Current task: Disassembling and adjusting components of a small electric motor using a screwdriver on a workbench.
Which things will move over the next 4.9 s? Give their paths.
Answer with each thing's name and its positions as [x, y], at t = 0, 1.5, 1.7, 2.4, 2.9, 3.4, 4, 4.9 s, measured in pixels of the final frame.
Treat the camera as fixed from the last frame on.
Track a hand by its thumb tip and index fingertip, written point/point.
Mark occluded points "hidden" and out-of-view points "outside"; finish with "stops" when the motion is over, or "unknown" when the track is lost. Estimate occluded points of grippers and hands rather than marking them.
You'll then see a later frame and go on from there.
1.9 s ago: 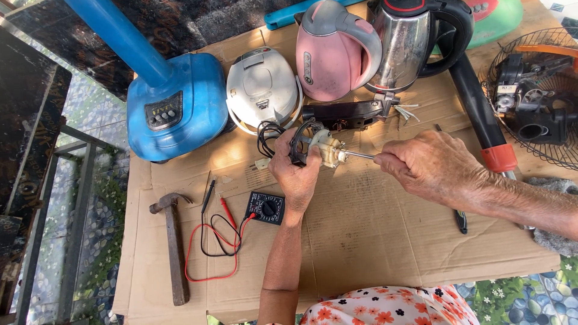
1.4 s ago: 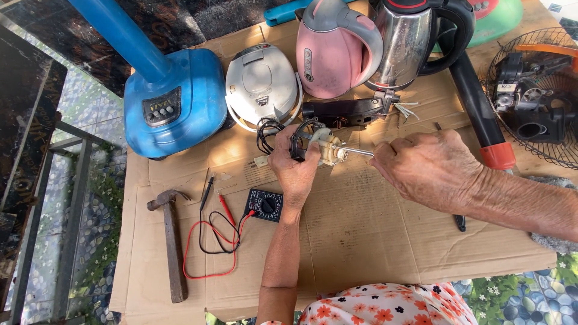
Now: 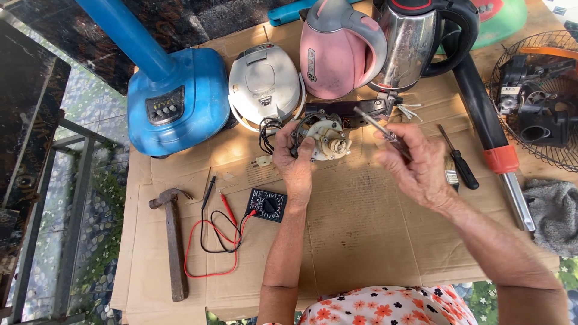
small electric motor with cream plastic mount and cord: [322, 138] [326, 132] [311, 133] [298, 135] [300, 134] [297, 139] [302, 137] [302, 137]
screwdriver with clear handle: [387, 135] [363, 127] [372, 139] [366, 161] [365, 163] [369, 166] [367, 165] [367, 160]
left hand: [311, 136]/[298, 123] [294, 135]/[301, 112] [279, 132]/[286, 114] [264, 135]/[270, 117] [267, 136]/[271, 117] [270, 146]/[273, 125] [277, 140]/[278, 122] [274, 133]/[279, 116]
right hand: [377, 155]/[381, 133] [359, 142]/[360, 116] [375, 147]/[375, 132] [369, 164]/[369, 156] [374, 164]/[368, 162] [378, 169]/[375, 161] [374, 167]/[370, 163] [376, 163]/[370, 159]

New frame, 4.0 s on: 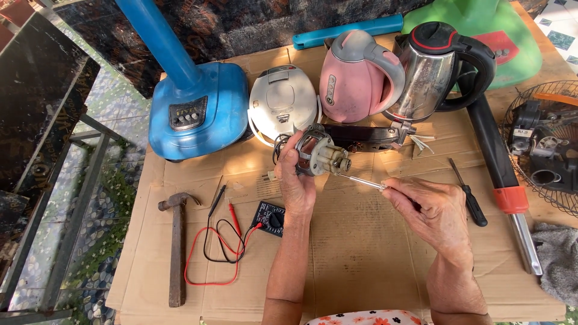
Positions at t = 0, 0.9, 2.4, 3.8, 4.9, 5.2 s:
small electric motor with cream plastic mount and cord: [320, 153] [318, 153] [321, 153] [322, 154] [333, 162] [334, 161]
screwdriver with clear handle: [382, 188] [383, 183] [391, 179] [389, 186] [414, 194] [414, 191]
left hand: [295, 154]/[297, 137] [292, 147]/[299, 131] [296, 148]/[303, 132] [297, 146]/[301, 132] [305, 150]/[317, 137] [307, 151]/[319, 137]
right hand: [389, 190]/[385, 186] [392, 187]/[386, 183] [396, 180]/[396, 177] [391, 193]/[385, 188] [415, 194]/[418, 189] [424, 184]/[420, 185]

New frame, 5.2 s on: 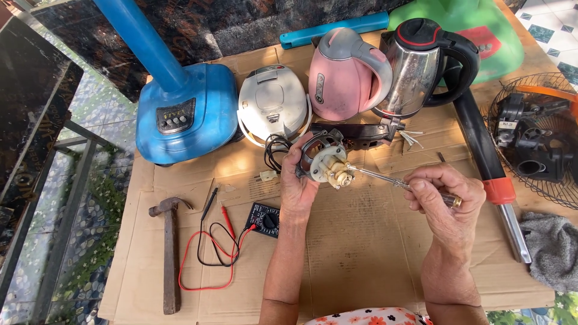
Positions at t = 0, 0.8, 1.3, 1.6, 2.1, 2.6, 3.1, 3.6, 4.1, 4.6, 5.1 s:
small electric motor with cream plastic mount and cord: [325, 160] [318, 152] [318, 146] stops
screwdriver with clear handle: [405, 186] [385, 172] [394, 159] [387, 165] [384, 163] [386, 156] [395, 166] [394, 166] [393, 164] [394, 169] [383, 172]
left hand: [298, 150]/[309, 136] [292, 148]/[299, 131] [290, 143]/[294, 126] [286, 145]/[290, 126] [286, 144]/[290, 127] [283, 143]/[288, 125] [284, 145]/[290, 125] [283, 145]/[289, 125] [289, 146]/[294, 128] stops
right hand: [414, 178]/[411, 180] [373, 176]/[381, 173] [393, 160]/[397, 153] [395, 162]/[388, 162] [387, 167]/[389, 160] [388, 167]/[394, 150] [402, 170]/[404, 161] [397, 167]/[400, 159] [396, 167]/[398, 159] [391, 176]/[396, 166] [383, 179]/[377, 180]

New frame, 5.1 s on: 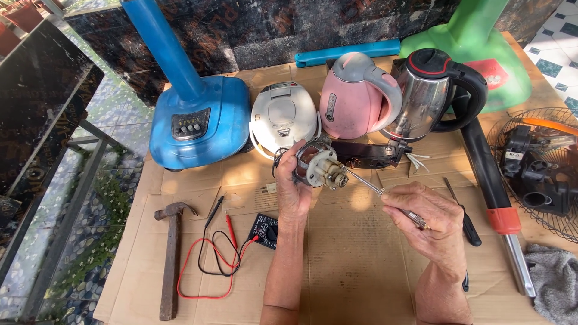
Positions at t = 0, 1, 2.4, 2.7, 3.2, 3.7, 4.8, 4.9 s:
left hand: [294, 159]/[301, 141] [288, 169]/[292, 151] [287, 170]/[292, 151] [285, 168]/[291, 150] [287, 164]/[293, 147] [291, 163]/[294, 146] [295, 162]/[300, 147] [296, 161]/[301, 147]
right hand: [384, 202]/[378, 203] [394, 195]/[390, 187] [390, 193]/[388, 184] [387, 191]/[385, 184] [385, 188]/[382, 184] [383, 192]/[385, 182] [382, 199]/[382, 190] [382, 200]/[383, 191]

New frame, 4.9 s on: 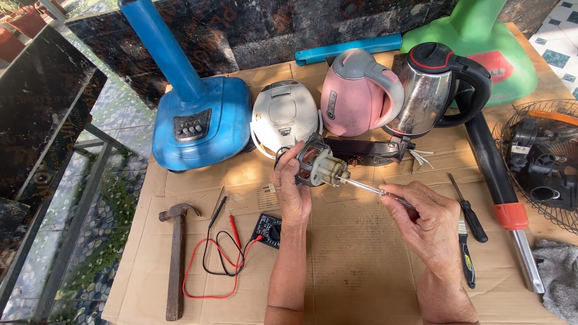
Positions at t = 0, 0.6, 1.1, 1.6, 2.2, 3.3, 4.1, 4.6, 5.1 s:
small electric motor with cream plastic mount and cord: [319, 163] [319, 165] [316, 166] [310, 161] stops
screwdriver with clear handle: [381, 192] [377, 193] [376, 195] [373, 196] [374, 195] [368, 193] [375, 191] [378, 192] [371, 187]
left hand: [296, 160]/[301, 145] [296, 159]/[302, 144] [291, 160]/[298, 143] [279, 158]/[285, 143] [281, 159]/[285, 142] [283, 156]/[286, 141] stops
right hand: [383, 197]/[384, 188] [382, 193]/[379, 187] [381, 194]/[375, 193] [371, 199]/[374, 189] [375, 198]/[375, 189] [380, 191]/[367, 197] [377, 193]/[376, 189] [379, 192]/[380, 188] [379, 188]/[369, 186]

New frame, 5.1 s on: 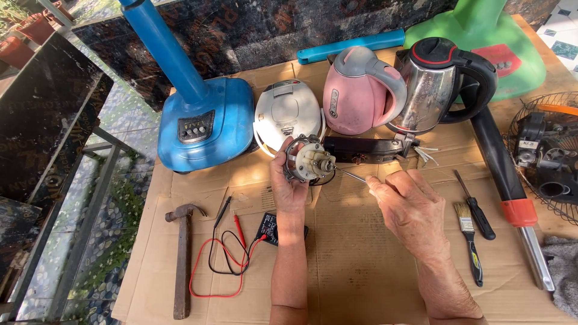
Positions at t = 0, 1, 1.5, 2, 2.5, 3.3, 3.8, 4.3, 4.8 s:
small electric motor with cream plastic mount and cord: [309, 160] [326, 165] [325, 165] [324, 164] [323, 164] [322, 162] stops
screwdriver with clear handle: [374, 184] [390, 184] [389, 187] [389, 185] [390, 184] [387, 184] stops
left hand: [283, 153]/[289, 138] [299, 155]/[307, 141] [298, 156]/[306, 140] [298, 157]/[305, 140] [296, 158]/[303, 142] stops
right hand: [382, 185]/[371, 183] [393, 189]/[393, 183] [396, 189]/[394, 185] [397, 185]/[392, 187] [395, 185]/[394, 186] [388, 185]/[387, 186] [383, 184]/[382, 181] stops

